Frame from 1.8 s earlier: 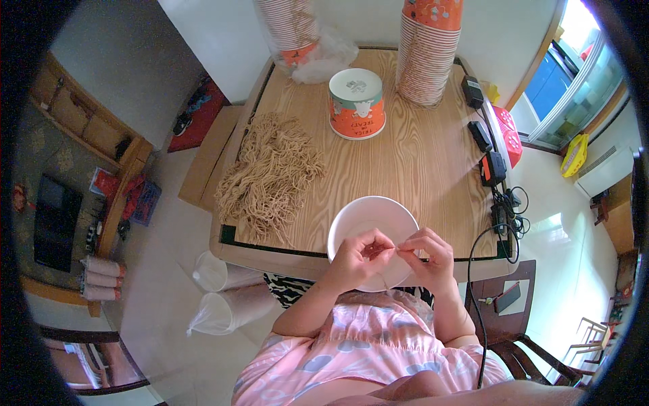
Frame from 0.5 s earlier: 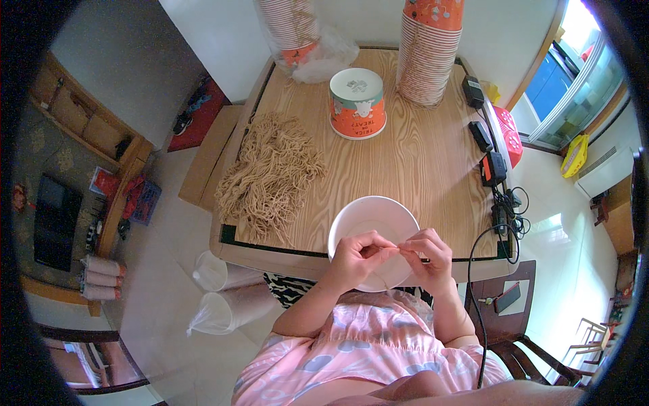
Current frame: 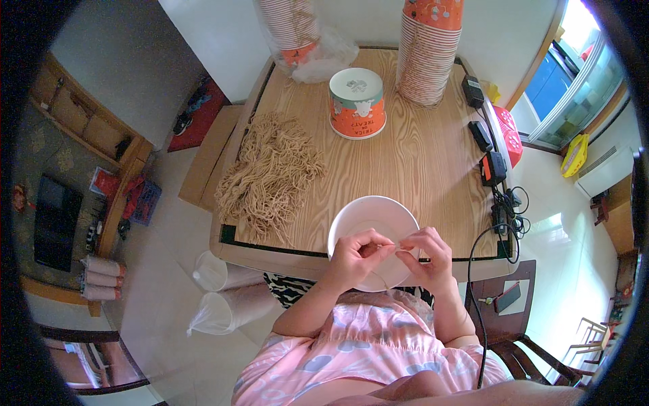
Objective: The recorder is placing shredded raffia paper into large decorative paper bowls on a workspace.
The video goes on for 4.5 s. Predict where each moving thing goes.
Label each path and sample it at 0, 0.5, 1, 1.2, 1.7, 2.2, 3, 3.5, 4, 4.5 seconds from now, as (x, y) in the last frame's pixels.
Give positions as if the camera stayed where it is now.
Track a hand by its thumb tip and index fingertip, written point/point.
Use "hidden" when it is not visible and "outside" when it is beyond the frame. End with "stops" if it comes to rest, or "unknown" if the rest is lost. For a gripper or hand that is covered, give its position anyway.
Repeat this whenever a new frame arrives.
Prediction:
orange paper bucket with white interior: (373, 235) (373, 235) (373, 235) (373, 235) (375, 249) (358, 254) stops
tan twine handle string: (388, 257) (388, 257) (388, 257) (388, 257) (358, 261) (343, 257) (338, 259) (339, 260) (343, 264) (344, 261)
right hand: (399, 252)/(405, 242) (400, 252)/(404, 246) (400, 250)/(407, 251) (400, 249)/(407, 252) (397, 210)/(390, 195) (392, 230)/(380, 211) (388, 232)/(379, 211) (383, 212)/(377, 205) (375, 211)/(368, 214) (378, 204)/(376, 209)

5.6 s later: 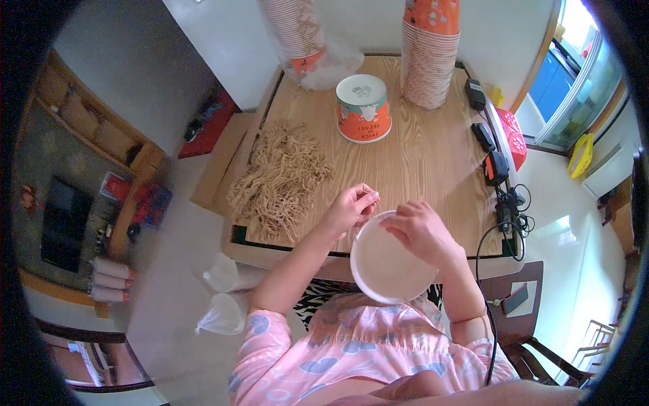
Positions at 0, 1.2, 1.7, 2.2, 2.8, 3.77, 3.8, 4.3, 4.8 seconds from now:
orange paper bucket with white interior: (393, 259) (395, 256) (403, 254) (403, 251) (400, 251) (399, 246) (399, 246) (386, 261) (384, 257)
tan twine handle string: (357, 231) (374, 218) (382, 229) (383, 229) (381, 230) (372, 209) (372, 209) (354, 229) (358, 219)
left hand: (377, 196)/(377, 202) (373, 185)/(380, 190) (392, 198)/(392, 201) (388, 196)/(390, 196) (387, 196)/(389, 197) (384, 200)/(378, 197) (383, 202)/(377, 198) (376, 209)/(367, 205) (365, 211)/(369, 208)
right hand: (394, 233)/(385, 222) (395, 229)/(382, 194) (392, 210)/(394, 202) (397, 203)/(398, 201) (393, 202)/(393, 197) (396, 188)/(395, 186) (396, 187)/(395, 186) (388, 192)/(391, 195) (383, 200)/(387, 202)

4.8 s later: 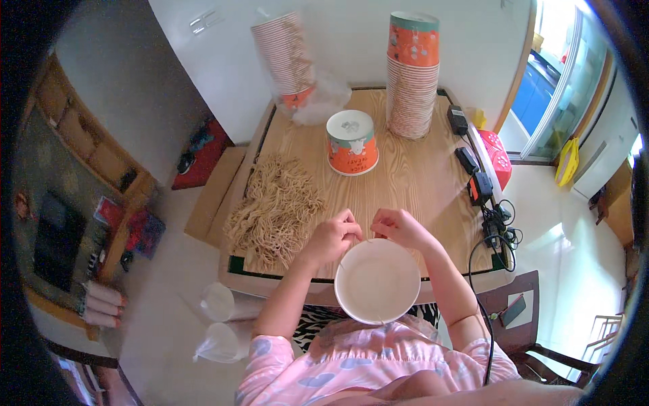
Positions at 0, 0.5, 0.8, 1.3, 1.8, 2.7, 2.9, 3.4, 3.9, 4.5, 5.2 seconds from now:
orange paper bucket with white interior: (377, 281) (379, 282) (384, 281) (384, 284) (384, 276) (381, 276) (380, 266) (380, 262) (367, 275) (364, 266) (380, 282)
tan twine handle string: (351, 247) (349, 260) (349, 262) (350, 266) (355, 259) (353, 251) (359, 241) (364, 242) (357, 237) (364, 229) (352, 258)
left hand: (357, 238)/(361, 236) (369, 239)/(370, 233) (373, 238)/(371, 233) (373, 234)/(374, 231) (373, 234)/(374, 228) (356, 231)/(363, 229) (362, 231)/(379, 225) (373, 226)/(371, 220) (359, 227)/(362, 226) (371, 224)/(370, 220) (372, 226)/(373, 227)
right hand: (374, 228)/(377, 229) (374, 226)/(375, 228) (377, 227)/(377, 229) (381, 229)/(382, 226) (381, 221)/(382, 220) (381, 220)/(382, 220) (382, 215)/(383, 214) (386, 209)/(386, 209) (381, 213)/(383, 214) (379, 212)/(381, 210) (382, 228)/(385, 225)

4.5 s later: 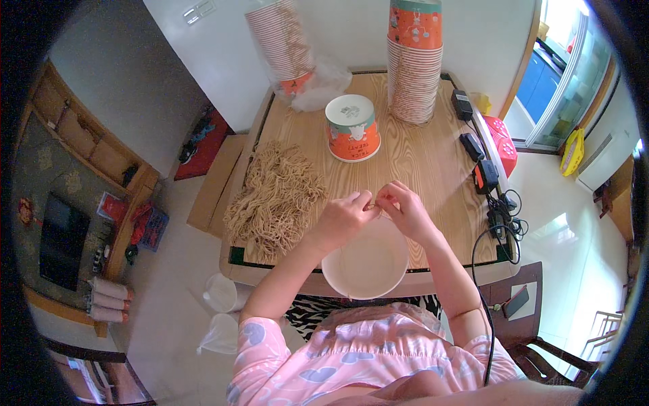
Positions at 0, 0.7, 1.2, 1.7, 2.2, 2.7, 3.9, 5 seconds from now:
orange paper bucket with white interior: (365, 257) (381, 273) (380, 282) (380, 281) (381, 282) (381, 298) (379, 303) (377, 303)
tan twine handle string: (365, 218) (353, 248) (362, 268) (363, 270) (369, 271) (374, 289) (374, 295) (376, 294)
left hand: (372, 212)/(371, 209) (373, 214)/(374, 216) (372, 222)/(374, 226) (369, 223)/(373, 230) (373, 232)/(376, 232) (370, 249)/(372, 247) (376, 265)/(373, 263) (375, 269)/(372, 268)
right hand: (381, 200)/(383, 198) (384, 217)/(387, 214) (377, 232)/(383, 228) (377, 233)/(382, 228) (377, 236)/(382, 229) (379, 261)/(383, 255) (382, 265)/(383, 260) (380, 262)/(382, 262)

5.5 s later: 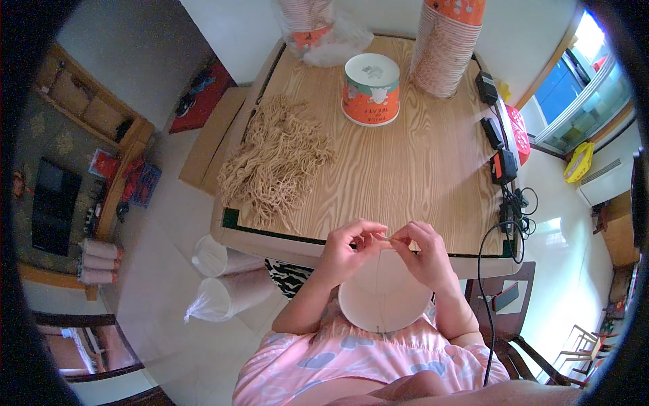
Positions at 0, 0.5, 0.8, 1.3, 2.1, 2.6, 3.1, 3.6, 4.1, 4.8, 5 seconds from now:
tan twine handle string: (379, 276) (379, 279) (386, 272) (379, 278) (384, 283) (368, 271) (387, 281) (383, 286) (386, 281) (360, 280) (369, 311)
left hand: (382, 239)/(382, 229) (384, 243)/(381, 237) (386, 236)/(384, 234) (386, 233)/(384, 232) (387, 248)/(382, 245) (369, 234)/(368, 230) (382, 241)/(383, 237) (385, 266)/(382, 258) (387, 252)/(383, 250) (378, 255)/(373, 253) (379, 262)/(382, 251)
right hand: (395, 243)/(399, 242) (396, 243)/(398, 242) (396, 231)/(395, 236) (397, 239)/(396, 244) (394, 250)/(396, 241) (402, 244)/(405, 245) (398, 255)/(400, 248) (405, 272)/(407, 263) (396, 264)/(395, 262) (396, 276)/(399, 268) (393, 293)/(399, 271)

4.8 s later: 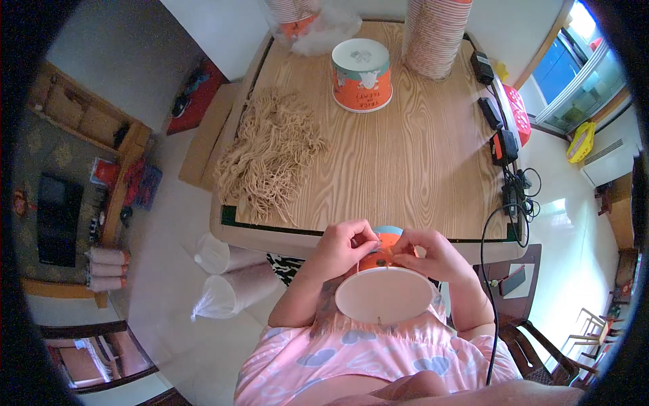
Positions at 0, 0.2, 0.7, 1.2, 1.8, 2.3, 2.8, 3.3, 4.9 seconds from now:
orange paper bucket with white interior: (385, 279) (380, 280) (378, 280) (380, 280) (380, 279) (380, 279) (381, 281) (360, 204) (355, 167)
tan twine handle string: (359, 270) (368, 302) (361, 299) (363, 300) (363, 300) (363, 300) (362, 302) (378, 178) hidden
left hand: (376, 244)/(371, 242) (378, 251)/(380, 240) (377, 254)/(380, 250) (375, 249)/(374, 243) (378, 253)/(379, 247) (377, 249)/(377, 245) (378, 248)/(378, 244) (383, 217)/(383, 215) (400, 216)/(397, 196)
right hand: (395, 265)/(398, 257) (392, 283)/(397, 260) (391, 278)/(390, 263) (399, 277)/(393, 265) (396, 277)/(390, 263) (397, 280)/(392, 267) (398, 280)/(394, 268) (399, 191)/(407, 181) (393, 182)/(389, 184)

